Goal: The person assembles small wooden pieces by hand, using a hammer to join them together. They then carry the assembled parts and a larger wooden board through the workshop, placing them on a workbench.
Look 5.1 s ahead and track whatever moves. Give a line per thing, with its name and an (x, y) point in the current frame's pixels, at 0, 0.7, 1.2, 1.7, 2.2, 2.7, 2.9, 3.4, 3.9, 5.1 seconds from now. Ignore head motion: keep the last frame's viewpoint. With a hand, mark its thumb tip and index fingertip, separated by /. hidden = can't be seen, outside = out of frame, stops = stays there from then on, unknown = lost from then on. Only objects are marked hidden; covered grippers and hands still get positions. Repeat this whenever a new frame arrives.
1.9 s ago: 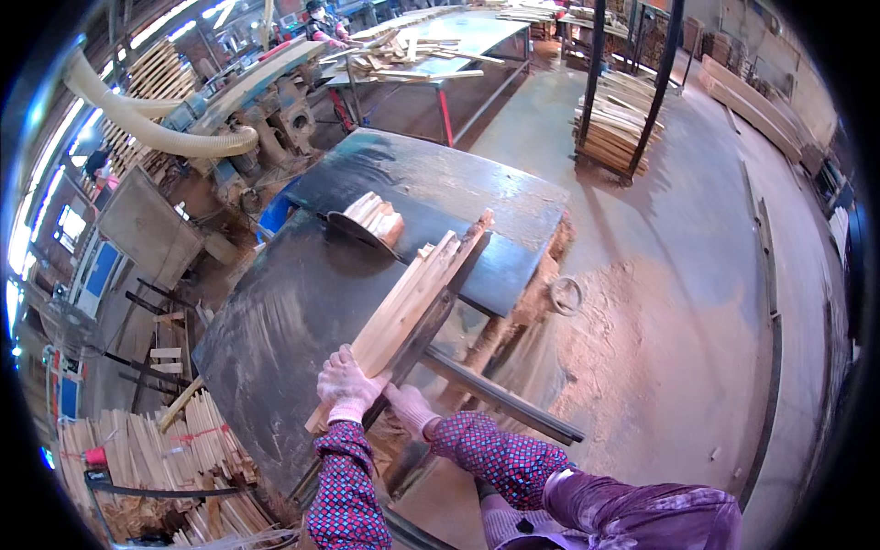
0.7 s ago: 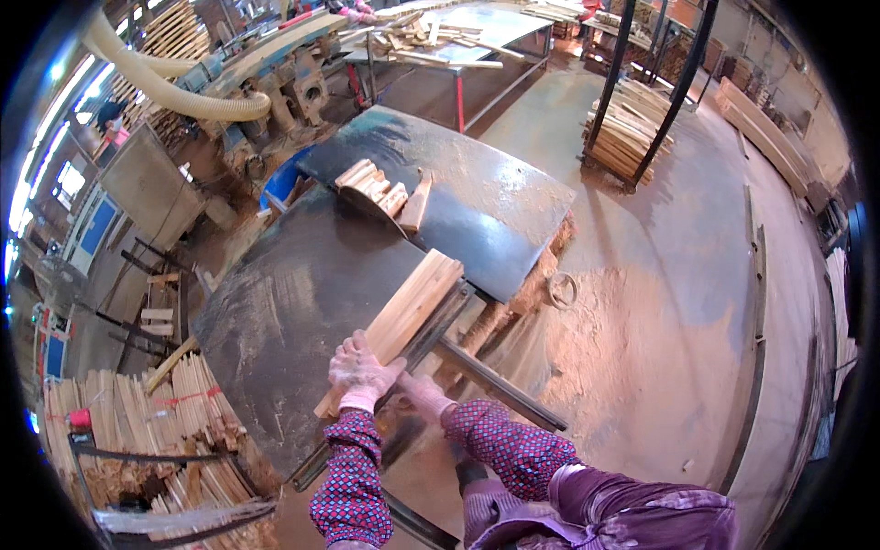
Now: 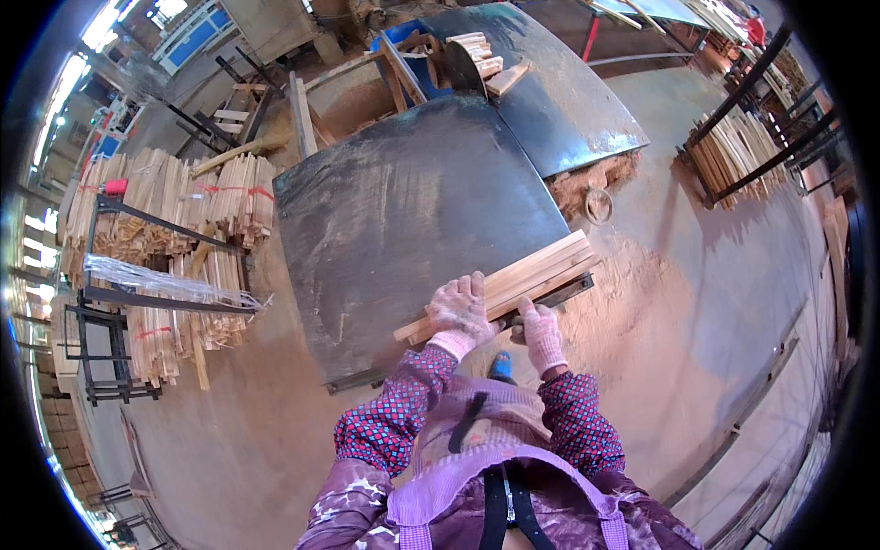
bundle of wooden strips: (498, 287) (507, 316) (357, 302) (351, 291) (355, 288) (371, 318) (378, 319) (383, 320) (375, 312) (365, 317)
dark metal sliding saw table: (413, 224) (437, 249) stops
left hand: (498, 324)/(475, 276) (490, 352)/(476, 313) (352, 306)/(371, 305) (382, 298)/(318, 283) (351, 324)/(381, 274) (371, 340)/(378, 287) (370, 341)/(378, 283) (377, 332)/(389, 313) (355, 327)/(360, 306) (371, 333)/(372, 284)
right hand: (523, 298)/(518, 312) (512, 328)/(523, 332) (413, 329)/(413, 327) (402, 367)/(413, 345) (410, 378)/(419, 350) (481, 362)/(500, 338) (460, 353)/(470, 342) (471, 363)/(483, 335) (486, 373)/(493, 350) (462, 341)/(469, 328)

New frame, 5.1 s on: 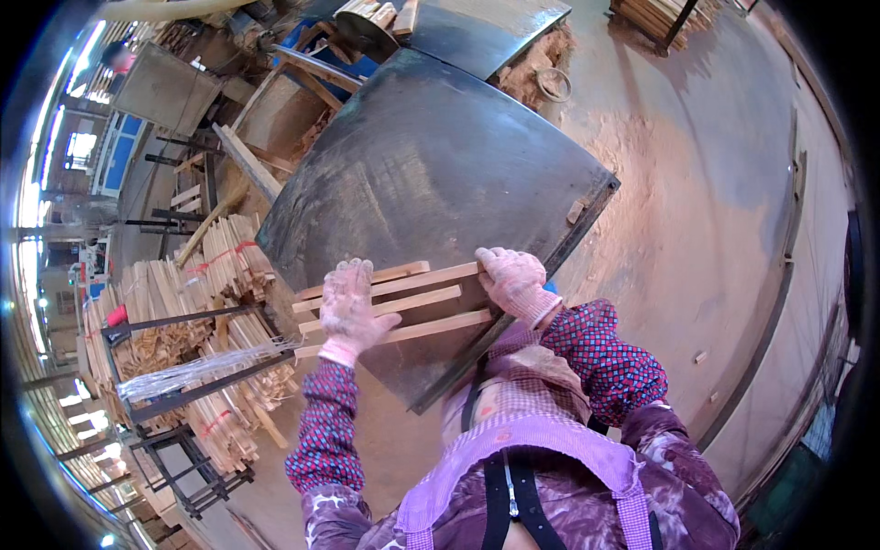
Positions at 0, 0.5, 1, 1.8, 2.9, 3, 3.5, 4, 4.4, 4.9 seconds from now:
bundle of wooden strips: (378, 297) (372, 298) (366, 304) (370, 294) (459, 288) (459, 283) (459, 278) (500, 235) (524, 198) (523, 201)
single long wooden strip: (399, 333) (399, 333) (403, 333) (401, 335) (468, 219) (464, 237) (467, 247) (496, 214) (519, 181) (510, 186)
small wood scrap: (576, 210) (576, 210) (576, 210) (576, 210) (576, 210) (576, 210) (576, 210) (576, 210) (576, 210) (624, 136)
left hand: (392, 311)/(368, 262) (398, 305)/(384, 261) (392, 315)/(383, 277) (395, 311)/(378, 263) (493, 293)/(475, 247) (495, 286)/(475, 241) (486, 288)/(452, 237) (525, 248)/(484, 210) (547, 211)/(502, 168) (545, 224)/(499, 185)
right hand: (484, 274)/(484, 258) (456, 282)/(458, 262) (474, 287)/(473, 260) (472, 325)/(473, 303) (565, 208)/(557, 195) (554, 206)/(545, 195) (547, 210)/(534, 189) (605, 222)/(607, 209) (591, 228)/(595, 211) (629, 142)/(633, 138)

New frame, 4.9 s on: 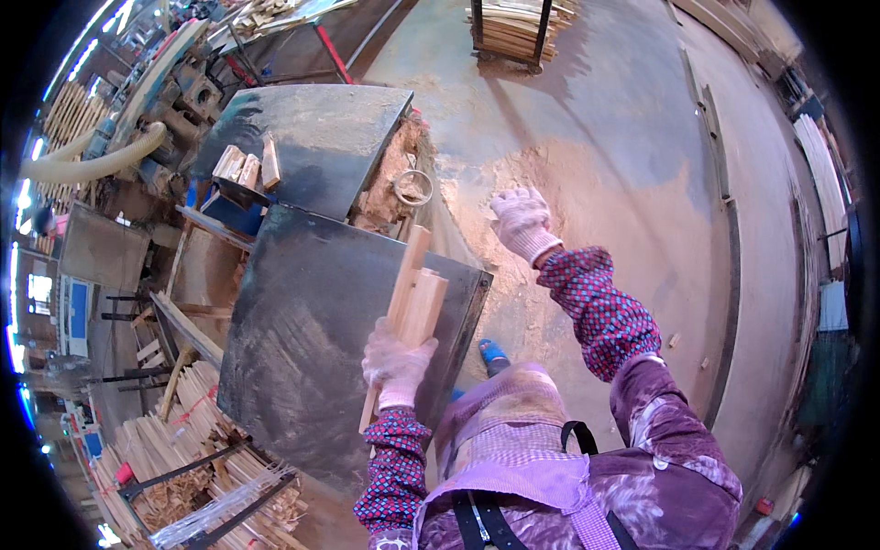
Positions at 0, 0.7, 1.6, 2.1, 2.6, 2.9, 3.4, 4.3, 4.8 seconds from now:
bundle of wooden strips: (406, 330) (440, 316) (439, 326) (438, 327) (444, 326) (443, 322) (426, 319) (296, 264) (268, 254)
dark metal sliding saw table: (334, 344) (334, 344) (334, 344) (334, 344) (334, 344) (332, 337) (316, 337) (226, 300) (210, 288)
single long wooden strip: (392, 319) (429, 305) (428, 313) (428, 315) (433, 309) (433, 309) (416, 307) (289, 254) (261, 246)
left hand: (432, 343)/(382, 322) (472, 319)/(415, 295) (455, 366)/(390, 348) (454, 370)/(390, 352) (457, 371)/(403, 352) (453, 370)/(406, 352) (436, 361)/(393, 348) (302, 300)/(270, 289) (274, 286)/(246, 276)
right hand: (497, 220)/(501, 213) (487, 312)/(487, 305) (458, 230)/(456, 239) (459, 226)/(458, 237) (495, 311)/(495, 312) (464, 374)/(464, 372) (449, 366)/(450, 365) (314, 311)/(321, 306) (280, 294)/(295, 297)

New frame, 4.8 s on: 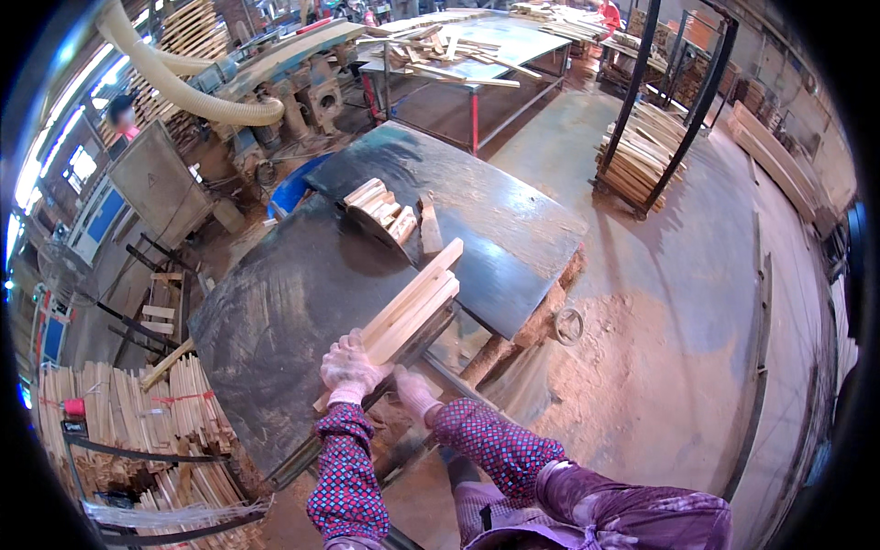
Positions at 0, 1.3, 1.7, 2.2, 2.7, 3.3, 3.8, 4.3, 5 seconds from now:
bundle of wooden strips: (395, 326) (353, 287) (413, 352) (492, 405) (527, 427) (542, 456) (570, 463) (575, 467) (575, 467)
dark metal sliding saw table: (300, 323) (285, 288) (317, 331) (365, 388) (381, 398) (420, 448) stops
tapered wooden offcut stick: (429, 225) (429, 225) (429, 225) (429, 225) (429, 225) (429, 225) (429, 225) (429, 225) (440, 211)
left hand: (390, 364)/(355, 335) (350, 325)/(321, 291) (400, 391)/(363, 356) (448, 450)/(416, 418) (479, 491)/(431, 463) (503, 523)/(468, 522) (532, 526)/(493, 524) (586, 518)/(571, 546) (632, 302)/(626, 325)
right hand: (387, 371)/(395, 378) (354, 322)/(364, 340) (457, 433)/(447, 441) (612, 379)/(600, 385) (602, 284)/(597, 292) (537, 230)/(536, 239) (540, 226)/(539, 233) (449, 196)/(432, 180) (448, 202)/(444, 203)

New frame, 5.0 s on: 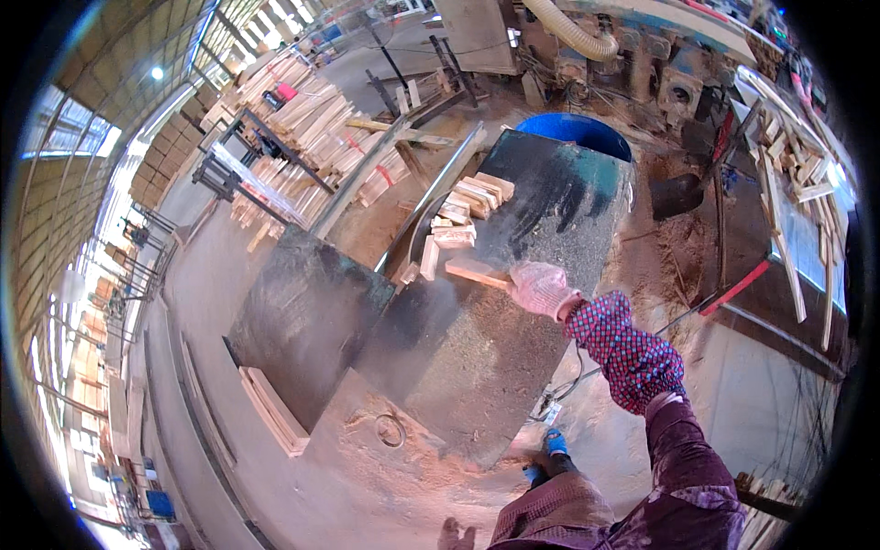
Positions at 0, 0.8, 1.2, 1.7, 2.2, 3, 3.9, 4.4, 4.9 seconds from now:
bundle of wooden strips: (272, 411) (272, 411) (272, 411) (272, 411) (272, 411) (272, 411) (270, 399) (251, 376) (187, 347)
tapered wooden offcut stick: (481, 275) (511, 297) (480, 302) (462, 264) (496, 294) (510, 285) (510, 285) (510, 285) hidden
small finger-jointed wooden block: (429, 257) (429, 257) (429, 281) (427, 284) (438, 320) (397, 530) (294, 535) (221, 454) (161, 384)
left hand: (475, 525)/(454, 514) (493, 488)/(470, 474) (480, 420)/(459, 407) (450, 326)/(419, 333) (452, 333)/(418, 326) (398, 536)/(410, 522) (293, 539)/(308, 532) (222, 458)/(231, 451) (158, 387)/(164, 377)
right hand: (514, 282)/(519, 278) (539, 315)/(551, 313) (510, 309)/(517, 302) (485, 281)/(495, 276) (532, 304)/(540, 290) (419, 432)/(421, 405) (294, 409)/(300, 375) (273, 388)/(283, 366) (198, 353)/(212, 346)

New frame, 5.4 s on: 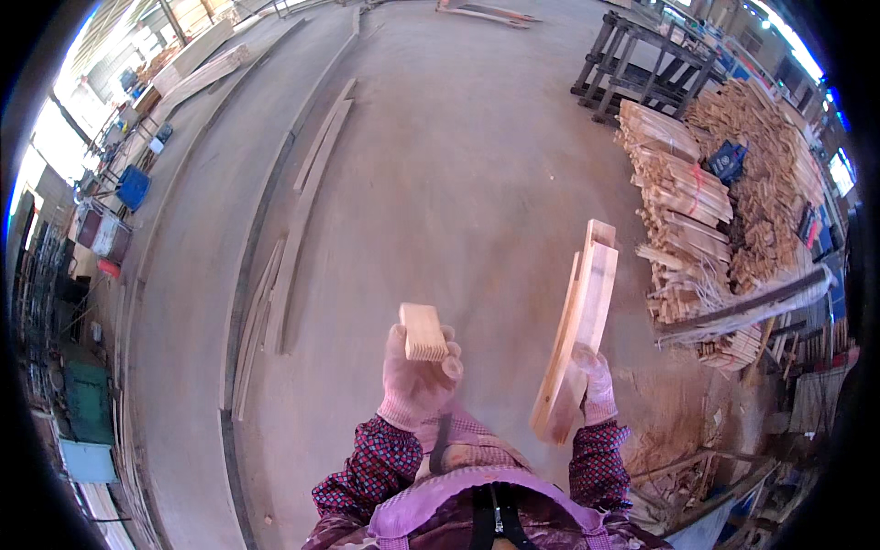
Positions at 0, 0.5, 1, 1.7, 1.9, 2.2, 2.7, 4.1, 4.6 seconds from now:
bundle of wooden strips: (579, 333) (578, 183) (550, 89) (563, 40) (561, 26) (565, 11) (582, 8) (608, 4) outside
small finger-jointed wooden block: (422, 333) (465, 131) (481, 57) (531, 25) hidden hidden hidden hidden hidden
left hand: (400, 323)/(438, 319) (451, 122)/(478, 128) (467, 54)/(477, 59) (526, 18)/(529, 23) (512, 40)/(506, 39) unknown
right hand: (582, 355)/(570, 346) (585, 203)/(574, 211) (553, 112)/(551, 108) (558, 45)/(559, 53) (557, 28)/(556, 36) (562, 13)/(564, 22) (575, 8)/(577, 16) (607, 7)/(611, 13) outside/(610, 2)

